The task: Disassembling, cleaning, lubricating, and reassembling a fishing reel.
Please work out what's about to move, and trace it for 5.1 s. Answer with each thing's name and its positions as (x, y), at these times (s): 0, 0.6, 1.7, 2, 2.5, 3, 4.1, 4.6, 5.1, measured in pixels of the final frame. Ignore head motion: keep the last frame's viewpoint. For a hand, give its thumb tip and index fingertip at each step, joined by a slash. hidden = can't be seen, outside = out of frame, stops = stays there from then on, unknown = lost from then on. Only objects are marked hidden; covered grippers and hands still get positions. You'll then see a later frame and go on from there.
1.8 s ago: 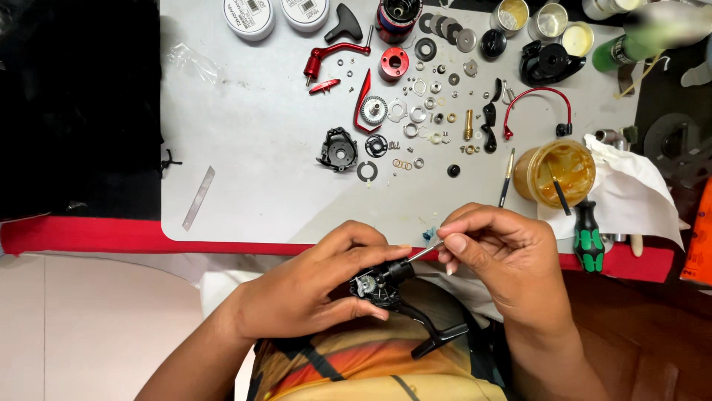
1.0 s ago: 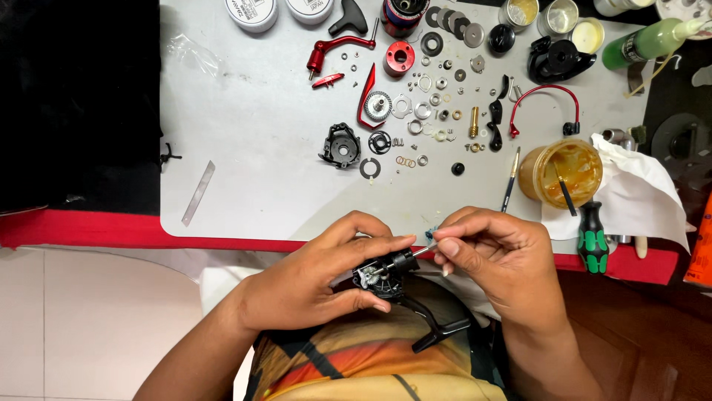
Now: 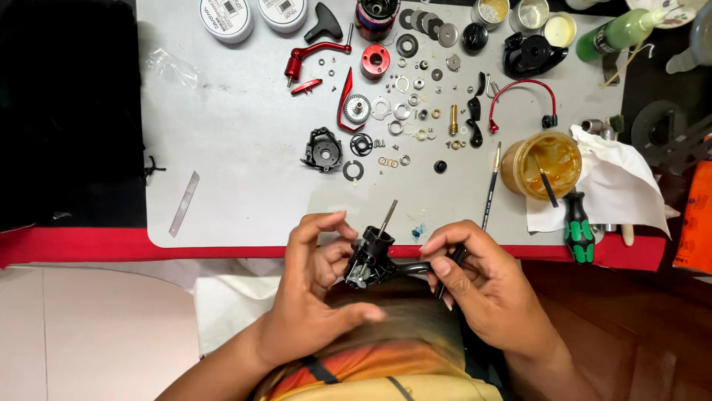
black fishing reel body: (376, 261) (290, 232) (406, 224) (421, 227) (429, 227) (424, 222) (396, 201) (371, 207) (362, 204)
thin steel reel shaft: (388, 217) (270, 190) (406, 194) (419, 196) (430, 198) (424, 190) (392, 170) (369, 174) (360, 172)
green and black screwdriver: (577, 223) (577, 223) (577, 223) (577, 223) (577, 223) (577, 223) (603, 258) (501, 265) (493, 259)
left hand: (376, 318)/(337, 217) (256, 220)/(304, 219) (436, 233)/(424, 194) (449, 234)/(435, 198) (458, 238)/(446, 202) (450, 233)/(437, 204) (418, 212)/(405, 183) (402, 212)/(388, 184) (395, 209)/(380, 181)
right hand: (436, 260)/(427, 256) (400, 190)/(404, 178) (460, 242)/(482, 237) (476, 251)/(492, 242) (487, 251)/(505, 245) (526, 283)/(563, 265) (619, 256)/(639, 233) (503, 270)/(516, 242) (494, 264)/(504, 237)

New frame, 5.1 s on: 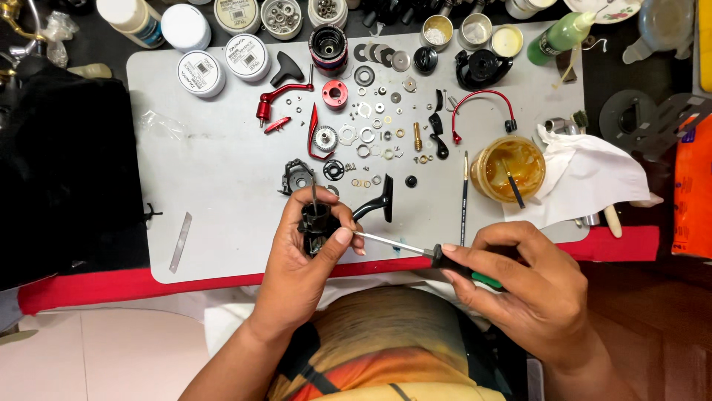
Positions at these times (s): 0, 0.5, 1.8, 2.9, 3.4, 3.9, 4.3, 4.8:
black fishing reel body: (318, 226) (314, 229) (309, 228) (314, 231) (319, 236) (321, 242) stops
thin steel reel shaft: (314, 197) (309, 201) (297, 193) (312, 202) (319, 210) (321, 216) (321, 222) (321, 223)
green and black screwdriver: (458, 264) (448, 264) (425, 275) (418, 278) (420, 283) (416, 286) (418, 286) (417, 295)
left hand: (348, 227)/(335, 203) (344, 229)/(331, 205) (276, 215)/(324, 200) (324, 255)/(318, 194) (330, 257)/(324, 203) (334, 260)/(331, 216) (332, 265)/(331, 221) (333, 267)/(330, 222)
right hand: (448, 269)/(450, 243) (435, 270)/(437, 244) (409, 286)/(412, 258) (404, 293)/(405, 255) (395, 302)/(406, 272) (394, 297)/(398, 268) (391, 305)/(405, 283) (390, 312)/(402, 289)

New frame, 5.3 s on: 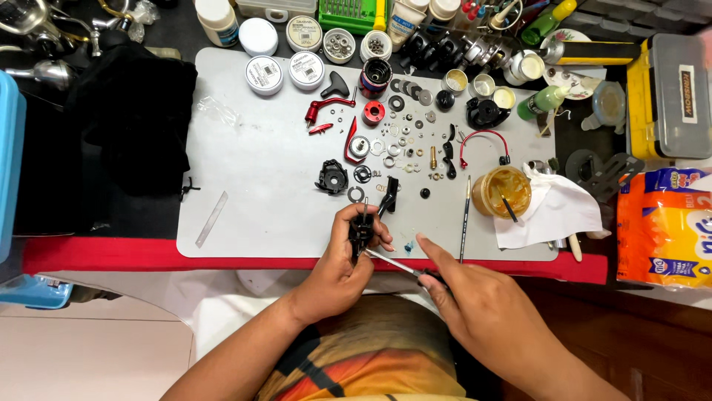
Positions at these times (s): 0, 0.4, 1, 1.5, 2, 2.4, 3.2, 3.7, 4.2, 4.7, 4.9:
right hand: (424, 289)/(417, 237) (412, 301)/(419, 252) (419, 289)/(418, 244) (418, 288)/(426, 264) (416, 295)/(420, 260) (419, 294)/(431, 270) (424, 289)/(426, 271) (427, 291)/(435, 277) stops

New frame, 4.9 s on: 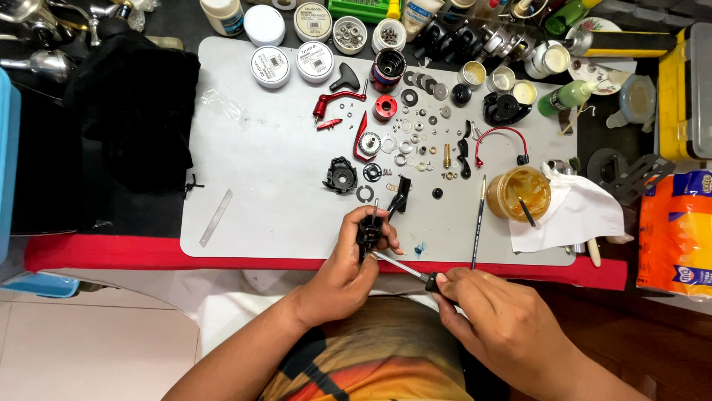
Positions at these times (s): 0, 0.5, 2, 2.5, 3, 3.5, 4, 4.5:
thin steel reel shaft: (375, 209) (375, 210) (363, 201) stops
green and black screwdriver: (438, 285) (440, 289) (474, 281) (453, 277) (445, 277) (439, 274) stops
left hand: (371, 256)/(385, 215) (371, 255)/(385, 216) (379, 244)/(380, 207) stops
right hand: (436, 298)/(445, 289) (438, 301)/(447, 292) (456, 283)/(455, 259) (435, 280)/(432, 254) (428, 278)/(425, 254) (421, 277)/(421, 252) stops

